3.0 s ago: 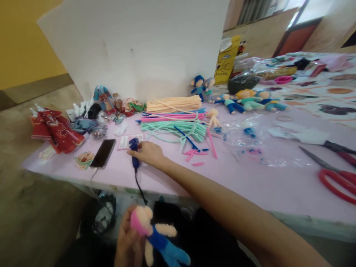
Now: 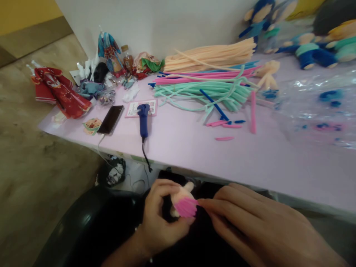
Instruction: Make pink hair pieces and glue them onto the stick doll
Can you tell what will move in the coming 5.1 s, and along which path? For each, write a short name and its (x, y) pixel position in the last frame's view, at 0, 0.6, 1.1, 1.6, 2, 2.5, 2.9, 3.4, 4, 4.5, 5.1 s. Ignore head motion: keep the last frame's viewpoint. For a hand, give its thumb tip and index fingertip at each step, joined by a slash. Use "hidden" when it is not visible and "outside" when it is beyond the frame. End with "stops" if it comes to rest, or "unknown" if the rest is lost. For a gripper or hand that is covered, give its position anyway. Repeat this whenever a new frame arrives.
pipe-cleaner doll with pink hair and blue clothes: (184, 202) (184, 203) (186, 204) (187, 205) (188, 204) (187, 205) (188, 210) (192, 216) (194, 225) (194, 233) (200, 248)
left hand: (190, 216)/(179, 193) (190, 217)/(179, 192) (190, 217)/(183, 195) (191, 218)/(185, 198) (192, 219)/(185, 200) (190, 214)/(177, 196) (187, 212)/(174, 193) (186, 211)/(173, 192) (181, 208)/(172, 189) (181, 208)/(174, 191) (191, 226)/(183, 200)
right hand: (213, 207)/(198, 209) (210, 208)/(197, 211) (208, 208)/(199, 214) (207, 209)/(199, 215) (208, 209)/(202, 220) (206, 204)/(198, 213) (206, 205)/(200, 214) (206, 205)/(199, 217) (207, 209)/(197, 216) (203, 210)/(194, 221) (198, 206)/(197, 220)

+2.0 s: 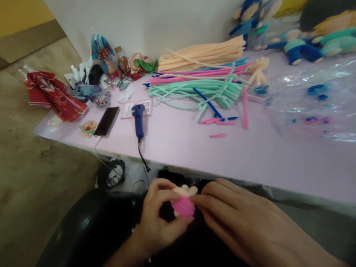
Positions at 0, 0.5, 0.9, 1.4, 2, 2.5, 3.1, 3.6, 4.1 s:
pipe-cleaner doll with pink hair and blue clothes: (184, 202) (183, 203) (184, 208) (187, 214) (190, 223) (190, 231) (196, 245) (195, 248) (194, 248)
left hand: (188, 217)/(180, 198) (186, 212)/(173, 195) (183, 210)/(170, 192) (182, 209)/(169, 191) (176, 206)/(169, 188) (176, 207)/(171, 190) (186, 223)/(179, 199) stops
right hand: (201, 206)/(197, 217) (199, 201)/(193, 210) (200, 202)/(195, 212) (200, 203)/(194, 215) (201, 206)/(193, 214) (197, 208)/(190, 218) (193, 204)/(192, 217) (193, 207)/(193, 219) (196, 207)/(192, 223)

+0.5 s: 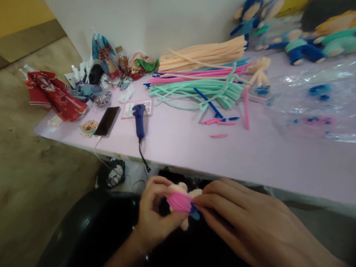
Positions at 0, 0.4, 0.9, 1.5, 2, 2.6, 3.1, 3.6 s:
pipe-cleaner doll with pink hair and blue clothes: (184, 204) (185, 208) (188, 214) (191, 223) (191, 232) (197, 246) (196, 249) (195, 249)
left hand: (187, 212)/(174, 195) (184, 211)/(171, 192) (183, 209)/(170, 192) (177, 207)/(169, 188) (177, 207)/(171, 190) (187, 224)/(180, 199) stops
right hand: (201, 202)/(194, 211) (201, 203)/(196, 212) (201, 203)/(195, 215) (202, 207)/(194, 214) (199, 208)/(191, 219) (194, 204)/(193, 218) (194, 208)/(194, 219) (197, 208)/(193, 224)

